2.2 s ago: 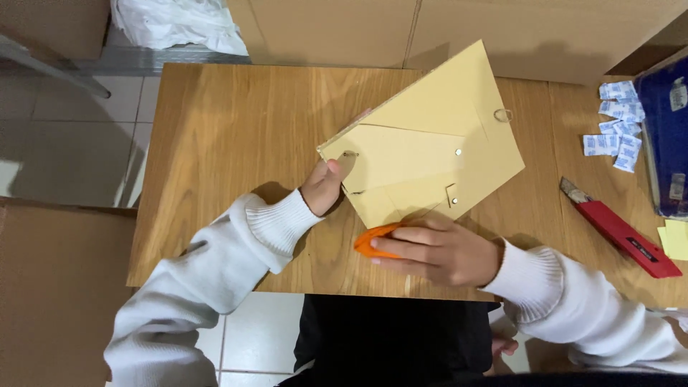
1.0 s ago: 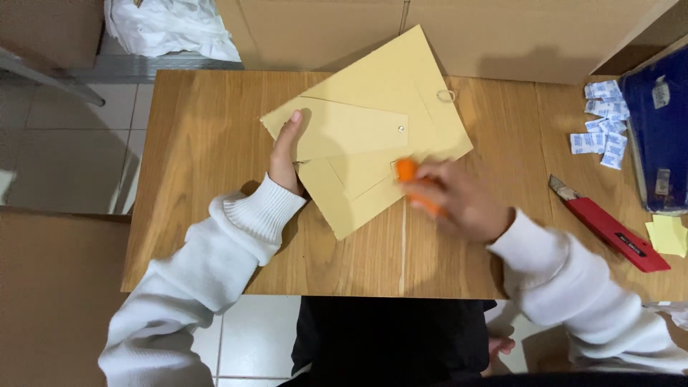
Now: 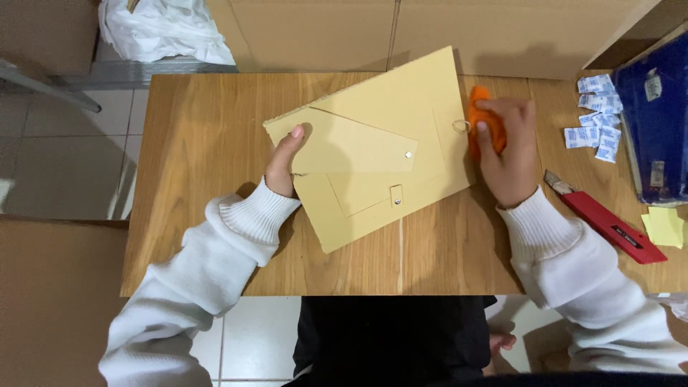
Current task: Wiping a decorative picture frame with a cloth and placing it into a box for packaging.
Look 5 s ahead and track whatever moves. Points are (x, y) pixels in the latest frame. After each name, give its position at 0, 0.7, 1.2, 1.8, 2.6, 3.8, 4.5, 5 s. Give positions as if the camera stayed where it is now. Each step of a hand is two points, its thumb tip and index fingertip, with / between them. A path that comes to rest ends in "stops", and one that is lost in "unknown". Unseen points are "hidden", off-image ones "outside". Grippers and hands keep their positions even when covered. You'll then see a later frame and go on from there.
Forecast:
woven picture frame with shells: (374, 148) (375, 153) (376, 149) (375, 147) (388, 155) stops
orange cloth: (485, 124) (469, 142) (470, 147) (449, 148) (424, 177) (499, 155) (444, 159) (457, 160)
left hand: (306, 128)/(308, 116) (301, 123)/(307, 113) (300, 121)/(304, 109) (302, 122)/(304, 110) (328, 129)/(330, 111) (327, 143)/(333, 113) (327, 135)/(331, 122) (331, 131)/(337, 118)
right hand: (484, 121)/(478, 103) (460, 146)/(453, 136) (460, 148)/(458, 135) (445, 158)/(438, 143) (431, 184)/(414, 174) (501, 150)/(487, 146) (445, 170)/(430, 156) (452, 165)/(443, 157)

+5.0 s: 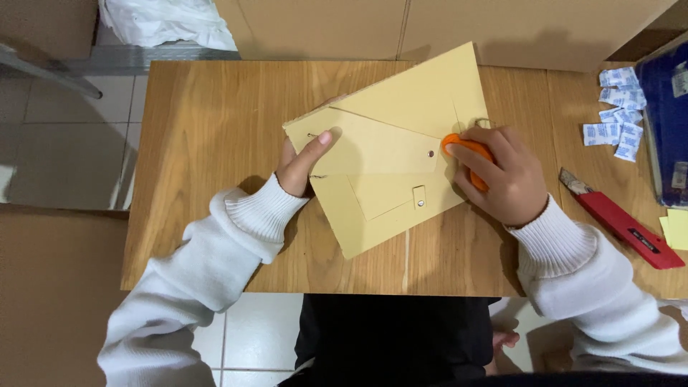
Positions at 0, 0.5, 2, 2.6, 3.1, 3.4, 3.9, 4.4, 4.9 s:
orange cloth: (468, 154) (475, 151) (475, 160) (454, 177) (484, 167) (458, 178) (483, 166) (464, 172) (496, 137)
right hand: (462, 159)/(453, 150) (467, 155)/(457, 141) (468, 158)/(461, 154) (447, 176)/(438, 176) (478, 161)/(467, 160) (448, 174)/(439, 178) (471, 164)/(465, 160) (458, 172)/(461, 162) (472, 141)/(478, 125)

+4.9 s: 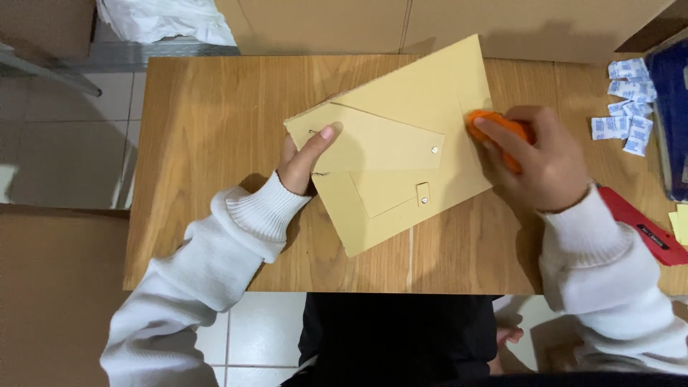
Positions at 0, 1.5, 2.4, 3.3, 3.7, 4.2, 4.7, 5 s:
woven picture frame with shells: (399, 145) (415, 149) (386, 109) (450, 153) (447, 156) (447, 145) (436, 129) (464, 160)
orange cloth: (500, 133) (429, 188) (468, 194) hidden hidden (556, 186) (556, 129) (503, 148)
left hand: (333, 128)/(339, 113) (355, 147)/(359, 127) (287, 171)/(284, 105) (340, 130)/(359, 115) (349, 154)/(347, 109) (342, 168)/(317, 117) (353, 173)/(326, 126) (380, 207)/(358, 159)
right hand: (475, 137)/(482, 121) (425, 193)/(416, 175) (468, 183)/(450, 163) (565, 125)/(550, 101) (560, 149)/(517, 77) (635, 94)/(592, 123) (553, 137)/(587, 131) (506, 171)/(514, 148)

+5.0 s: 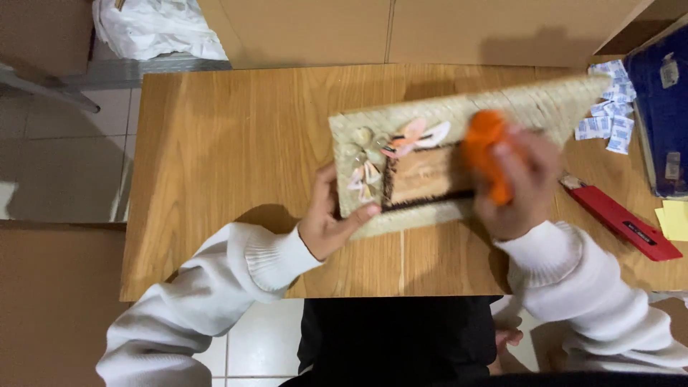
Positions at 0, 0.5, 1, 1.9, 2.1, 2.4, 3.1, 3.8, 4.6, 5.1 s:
woven picture frame with shells: (451, 163) (449, 160) (447, 155) (459, 173) (464, 180) (473, 183) (477, 186) (430, 206) (423, 222) (424, 222)
orange cloth: (489, 151) (539, 115) (433, 163) (410, 185) (413, 194) (420, 213) (419, 220) (458, 156) (406, 175) (408, 190)
left hand: (373, 211)/(349, 165) (373, 203)/(349, 153) (370, 192)/(349, 140) (392, 228)/(368, 161) (397, 239)/(373, 168) (400, 244)/(381, 172) (396, 248)/(381, 175) (372, 199)/(374, 148) (372, 210)/(380, 165) (373, 209)/(379, 163)
right hand: (493, 173)/(499, 150) (565, 111)/(560, 88) (438, 165)/(427, 154) (418, 179)/(406, 159) (413, 203)/(401, 180) (413, 214)/(394, 200) (418, 230)/(400, 209) (438, 185)/(425, 137) (405, 170)/(399, 177) (406, 191)/(394, 191)

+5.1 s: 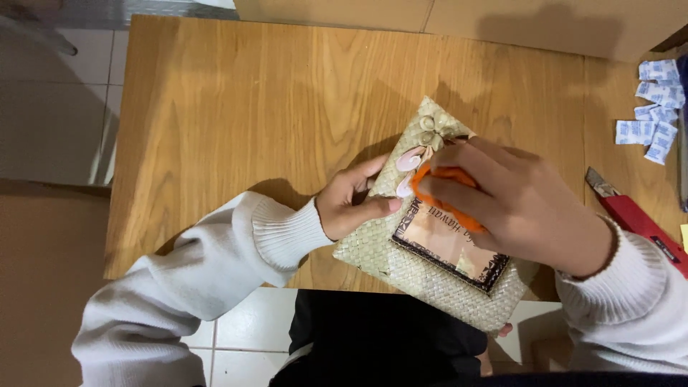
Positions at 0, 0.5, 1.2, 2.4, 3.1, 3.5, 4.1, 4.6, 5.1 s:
orange cloth: (446, 189) (448, 194) (442, 182) (440, 163) (496, 160) (483, 167) (509, 169) (503, 128) (494, 133)
right hand: (443, 189)/(431, 189) (444, 181)/(443, 188) (436, 178)/(431, 168) (421, 208)/(421, 165) (499, 169)/(462, 160) (487, 171)/(466, 174) (504, 168)/(498, 167) (492, 130)/(485, 112) (461, 139)/(470, 132)

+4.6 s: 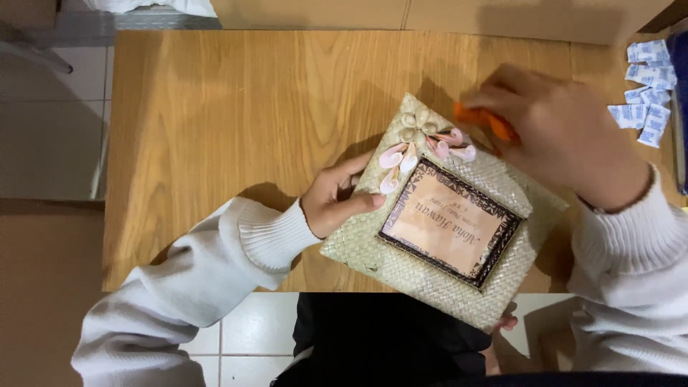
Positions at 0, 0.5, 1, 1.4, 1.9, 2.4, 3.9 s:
woven picture frame with shells: (448, 218) (448, 221) (455, 234) (457, 233) (455, 232) (455, 232) (330, 10)
orange cloth: (486, 121) (477, 127) (493, 133) (497, 132) (486, 133) (487, 131) (457, 103)
left hand: (382, 200)/(389, 148) (386, 207)/(389, 150) (389, 233)/(400, 167) (388, 231)/(401, 166) (391, 226)/(401, 162) (391, 221)/(401, 159) (244, 35)/outside
right hand: (476, 124)/(467, 106) (444, 135)/(453, 127) (441, 151)/(433, 124) (449, 144)/(431, 122) (444, 157)/(421, 126) (454, 152)/(429, 113) (426, 108)/(426, 62)

